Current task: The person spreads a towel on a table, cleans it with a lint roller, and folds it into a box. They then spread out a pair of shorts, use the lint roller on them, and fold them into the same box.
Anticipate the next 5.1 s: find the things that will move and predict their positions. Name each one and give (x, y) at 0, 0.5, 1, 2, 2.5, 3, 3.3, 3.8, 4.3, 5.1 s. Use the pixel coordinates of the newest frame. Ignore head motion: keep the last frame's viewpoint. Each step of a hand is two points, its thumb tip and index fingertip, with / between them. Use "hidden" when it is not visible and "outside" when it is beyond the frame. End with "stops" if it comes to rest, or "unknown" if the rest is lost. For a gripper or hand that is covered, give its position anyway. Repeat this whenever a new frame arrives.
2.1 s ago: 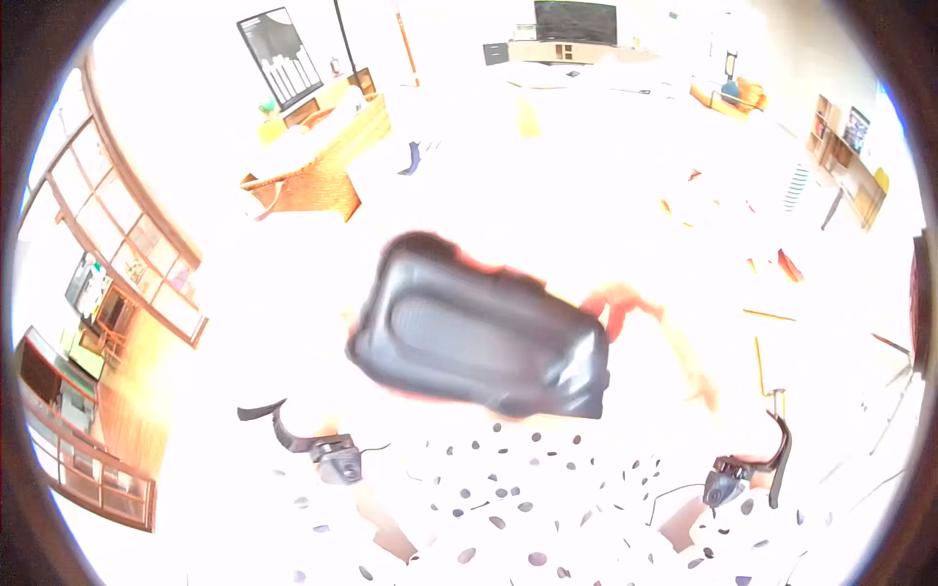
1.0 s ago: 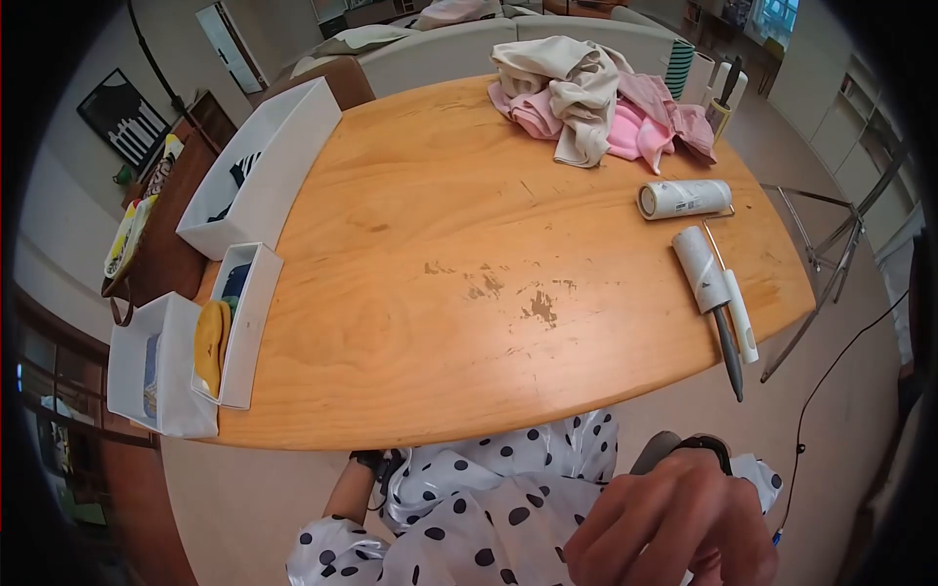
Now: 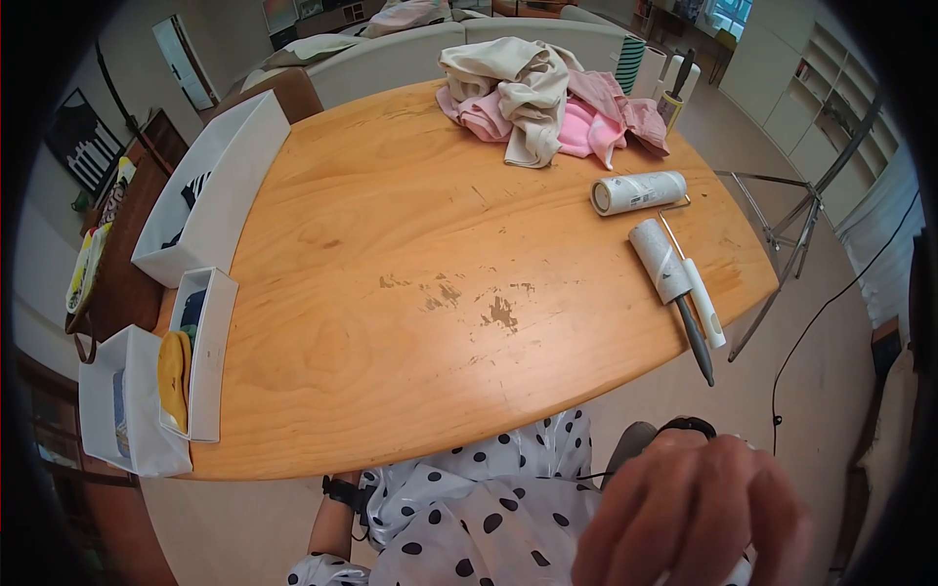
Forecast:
pink striped towel: (586, 132) (586, 132) (584, 128) outside (524, 58) (534, 138) (406, 123) (205, 184) (353, 261) (392, 213)
left hand: (370, 434)/(364, 420) (375, 441)/(371, 428) (383, 519)/(393, 488) (553, 73)/(522, 50) (486, 129)/(499, 111) (478, 157)/(497, 143) (330, 87)/(338, 74) (187, 55)/(209, 50) (311, 197)/(323, 201) (333, 153)/(317, 165)
right hand: outside (565, 209)/(561, 208) (599, 130)/(619, 144) outside outside (504, 114)/(491, 83) (505, 110)/(497, 86) (478, 106)/(461, 76) (389, 136)/(376, 177) (450, 144)/(445, 152)

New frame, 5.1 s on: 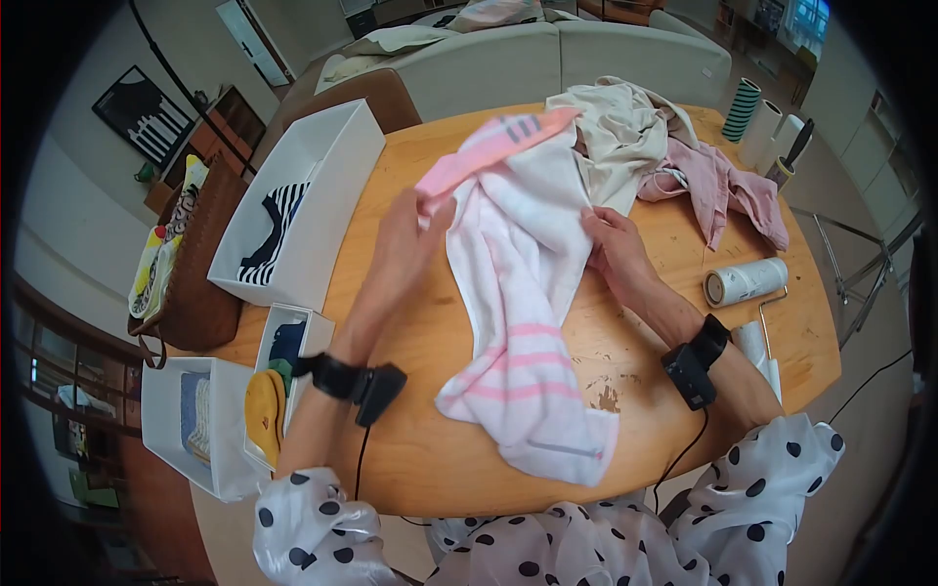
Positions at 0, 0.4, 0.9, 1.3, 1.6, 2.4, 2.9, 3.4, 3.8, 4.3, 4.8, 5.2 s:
pink striped towel: (516, 286) (518, 286) (483, 297) (477, 297) (486, 316) (511, 329) (539, 275) (515, 240) (515, 154) (441, 121) (502, 339) (503, 367)
left hand: (452, 208)/(430, 212) (457, 252)/(446, 262) (360, 263)/(349, 262) (571, 455)/(587, 422) (470, 491)/(479, 472) (496, 253)/(500, 246) (572, 160)/(571, 164) (438, 84)/(444, 74) (151, 98)/(174, 50) (159, 81)/(167, 51) (347, 456)/(371, 443) (376, 485)/(377, 464)
right hand: (580, 213)/(571, 214) (572, 252)/(567, 251) (602, 249)/(601, 244) (571, 252)/(575, 256) (604, 290)/(601, 283) (641, 340)/(640, 311) (643, 322)/(637, 297) (634, 356)/(643, 334) (869, 213)/(864, 172) outside (670, 439)/(640, 430) (652, 477)/(632, 471)

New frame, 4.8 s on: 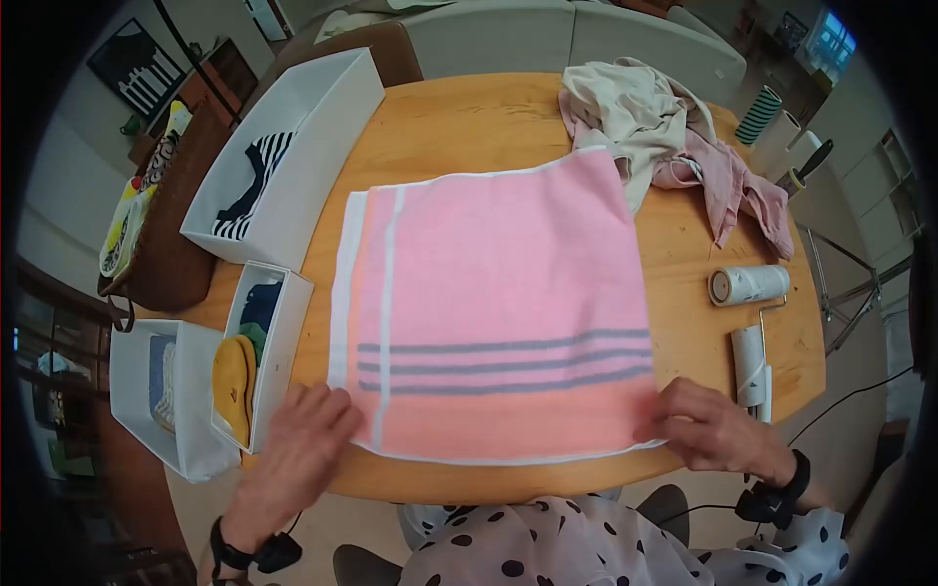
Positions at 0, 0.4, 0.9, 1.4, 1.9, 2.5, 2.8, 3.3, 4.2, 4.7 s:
pink striped towel: (495, 315) (494, 344) (491, 347) (486, 343) (475, 335) (460, 334) (462, 348) (476, 346) stops
left hand: (323, 439)/(351, 426) (355, 472)/(356, 449) (370, 376)/(339, 363) (374, 380)/(352, 383) (354, 378)/(343, 389) (330, 395)/(323, 400) (316, 377)/(316, 378) (322, 373)/(316, 370) (322, 389)/(319, 369) (482, 432)/(454, 378)
right hand: (672, 439)/(645, 427) (647, 475)/(629, 468) (416, 229)/(417, 217) (386, 230)/(396, 213) (360, 209)/(372, 197) (341, 199)/(344, 181) (330, 231)/(338, 216) (425, 288)/(406, 226) (546, 388)/(556, 314) (523, 454)/(521, 389)

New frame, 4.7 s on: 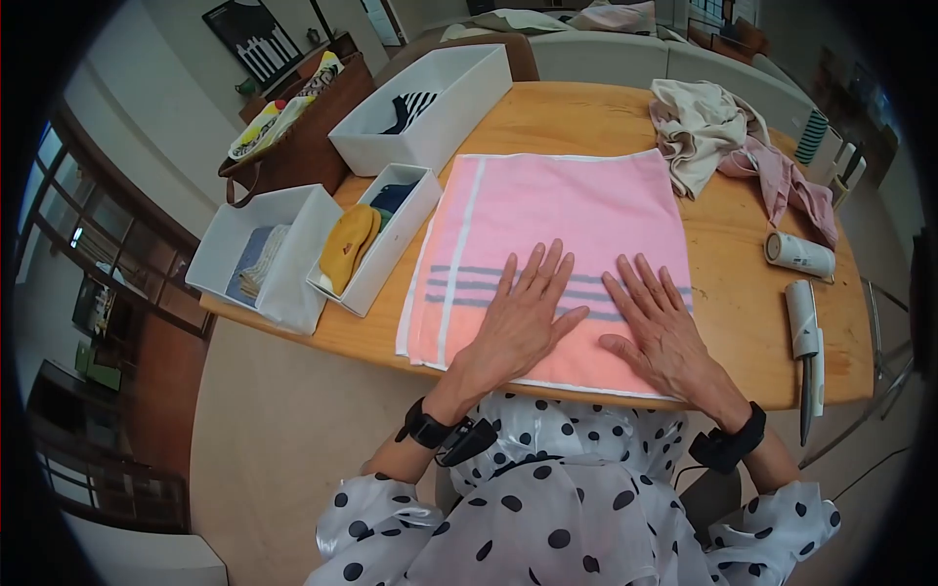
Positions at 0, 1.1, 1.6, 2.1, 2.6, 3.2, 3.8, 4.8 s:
lint roller with dark gray handle: (803, 325) (803, 325) (803, 325) (803, 325) (800, 327) (665, 297) (663, 186) (591, 173)
right hand: (604, 339)/(610, 273) (598, 322)/(595, 261) (619, 223)/(610, 181) (665, 218)/(658, 184) (802, 374)/(820, 375) (711, 364)/(720, 343) (702, 227)/(709, 222) (632, 205)/(639, 199)

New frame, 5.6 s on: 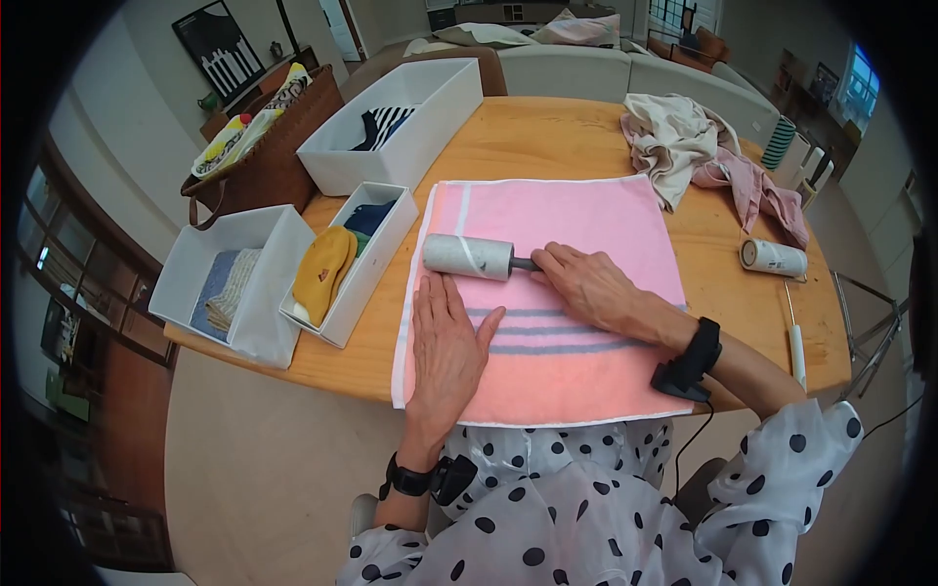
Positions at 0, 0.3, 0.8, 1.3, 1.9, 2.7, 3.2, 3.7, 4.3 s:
lint roller with dark gray handle: (473, 258) (488, 204) (531, 144) (498, 286) (582, 276) (589, 386) (661, 287) (658, 393) (788, 320)
left hand: (497, 311)/(448, 278) (499, 313)/(453, 274) (500, 274)/(472, 236) (537, 210)/(517, 210) (542, 242)/(543, 226) unknown
right hand: (538, 283)/(541, 267) (542, 225)/(548, 217) (582, 179)/(585, 174) (581, 310)/(570, 285) (653, 331)/(646, 300) (655, 390)/(659, 373) (708, 322)/(712, 308) (710, 406)/(716, 390) (790, 382)/(797, 371)

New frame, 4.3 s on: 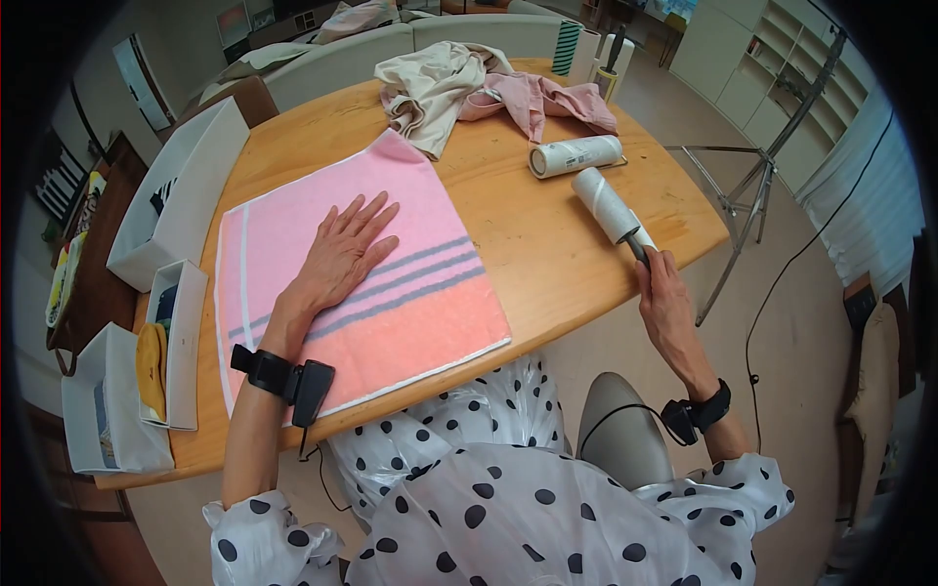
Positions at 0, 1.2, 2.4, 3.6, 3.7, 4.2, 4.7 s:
pink striped towel: (355, 271) (355, 271) (331, 305) (301, 343) (303, 344) (139, 315) (105, 419)
lint roller with dark gray handle: (608, 208) (583, 208) (583, 208) (583, 208) (583, 208) hidden hidden
right hand: (640, 270)/(644, 254) (503, 365)/(463, 325) (364, 301)/(335, 305) (280, 240)/(298, 221) (284, 242)/(299, 229) (141, 189)/(149, 172) (80, 406)/(76, 391)

